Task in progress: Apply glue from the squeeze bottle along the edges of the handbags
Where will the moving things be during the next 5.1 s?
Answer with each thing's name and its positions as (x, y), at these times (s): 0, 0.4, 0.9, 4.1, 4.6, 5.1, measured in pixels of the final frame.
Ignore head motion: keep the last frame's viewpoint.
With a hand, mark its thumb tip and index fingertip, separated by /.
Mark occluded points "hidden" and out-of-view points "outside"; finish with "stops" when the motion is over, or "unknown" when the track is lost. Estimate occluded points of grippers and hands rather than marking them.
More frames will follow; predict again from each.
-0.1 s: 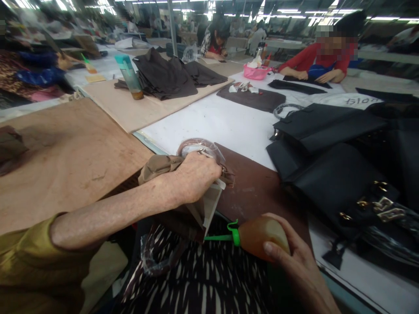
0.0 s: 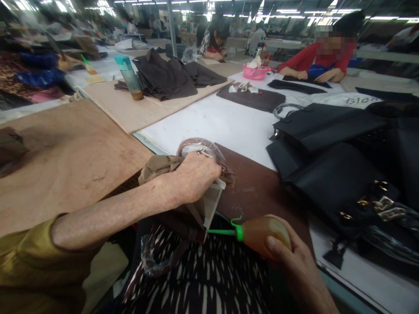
glue squeeze bottle with green nozzle: (264, 236) (261, 237) (260, 241) (417, 176) (294, 97) (296, 103)
brown leather handbag with tan lining: (190, 202) (190, 203) (189, 203) hidden (214, 168) (217, 163)
right hand: (267, 235)/(265, 220) (266, 232)/(259, 226) (264, 234)/(259, 228) outside/(391, 159) (320, 86)/(281, 99) (320, 94)/(278, 104)

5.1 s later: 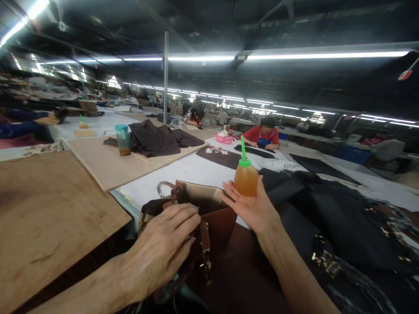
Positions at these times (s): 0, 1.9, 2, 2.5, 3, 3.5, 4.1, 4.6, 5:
glue squeeze bottle with green nozzle: (246, 179) (259, 196) (261, 196) (285, 214) (273, 240) (255, 242) (254, 249) (257, 247) (261, 233)
brown leather handbag with tan lining: (196, 229) (203, 239) (204, 239) (201, 238) (146, 284) (134, 292) (134, 292) (139, 285) (158, 259)
left hand: (188, 239)/(202, 223) (188, 201)/(187, 194) (189, 201)/(187, 195) (212, 180)/(210, 182) (192, 232)/(189, 229) (186, 236)/(183, 232) (186, 237)/(184, 232) (187, 234)/(184, 232) (193, 218)/(191, 219)
right hand: (257, 176)/(236, 178) (267, 193)/(251, 193) (270, 190)/(253, 192) (297, 204)/(271, 204) (274, 245)/(281, 220) (253, 243)/(264, 221) (253, 254)/(261, 229) (257, 251)/(265, 228) (259, 238)/(268, 217)

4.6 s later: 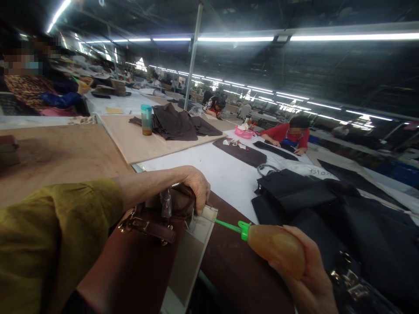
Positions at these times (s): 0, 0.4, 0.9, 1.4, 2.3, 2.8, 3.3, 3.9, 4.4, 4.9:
glue squeeze bottle with green nozzle: (274, 246) (279, 233) (265, 226) (263, 224) (263, 227) (256, 239) (250, 249) (244, 262) (246, 268) (256, 241)
brown leather handbag with tan lining: (154, 249) (171, 231) (177, 224) (180, 225) (180, 225) (180, 225) (180, 225) (180, 225) (180, 224) (188, 194)
left hand: (200, 216)/(197, 213) (207, 203)/(205, 203) (210, 199)/(208, 197) (210, 197)/(210, 198) (210, 197)/(210, 198) (209, 198)/(209, 198) (209, 198)/(210, 198) (209, 197)/(210, 198) (210, 196)/(210, 197) (216, 183)/(217, 181)
right hand: (275, 250)/(286, 230) (277, 237)/(290, 219) (265, 231)/(276, 215) (264, 228)/(274, 214) (261, 231)/(272, 216) (254, 246)/(265, 225) (248, 257)/(258, 236) (243, 272)/(251, 248) (248, 272)/(253, 252) (259, 241)/(264, 231)

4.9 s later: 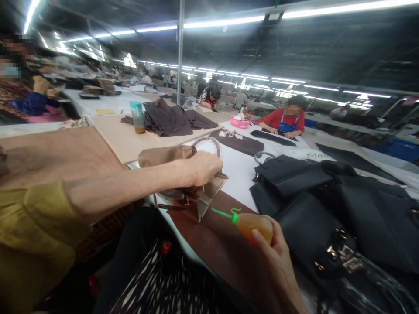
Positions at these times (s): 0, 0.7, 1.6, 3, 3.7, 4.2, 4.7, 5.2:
glue squeeze bottle with green nozzle: (253, 227) (237, 213) (237, 215) (236, 222) (236, 231) (234, 232) (235, 236) (236, 227)
brown leather handbag with tan lining: (182, 188) (173, 193) (172, 195) (169, 211) (167, 215) stops
left hand: (210, 174)/(211, 172) (200, 183)/(204, 183) (198, 187)/(201, 186) (187, 211)/(199, 202) (184, 214)/(198, 204) (182, 214)/(199, 203) (182, 216)/(198, 204) (185, 212)/(198, 204)
right hand: (256, 226)/(261, 216) (237, 214)/(245, 204) (237, 216)/(243, 205) (237, 219)/(239, 214) (236, 229)/(238, 220) (235, 230)/(238, 222) (234, 235)/(240, 223) (235, 226)/(242, 217)

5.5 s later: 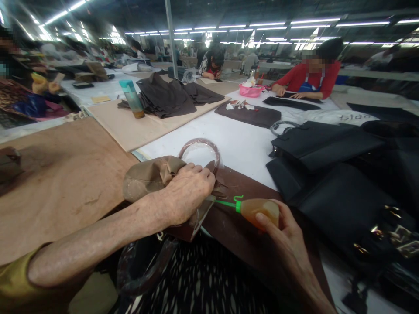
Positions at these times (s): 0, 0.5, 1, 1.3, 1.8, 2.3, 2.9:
glue squeeze bottle with green nozzle: (259, 212) (252, 226) (255, 241) (256, 243) (252, 241) (253, 245) (258, 239)
right hand: (261, 210)/(266, 202) (253, 224)/(257, 210) (258, 239)/(258, 221) (260, 239)/(251, 232) (256, 236)/(248, 234) (255, 238)/(248, 236) (258, 238)/(268, 221)

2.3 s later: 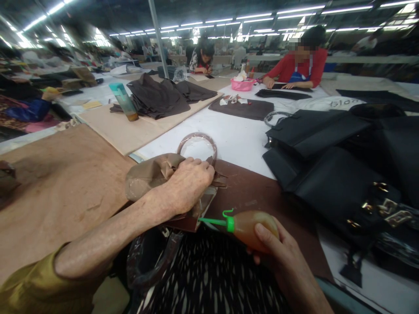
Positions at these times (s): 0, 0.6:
right hand: (256, 223)/(250, 223) (258, 223)/(267, 207)

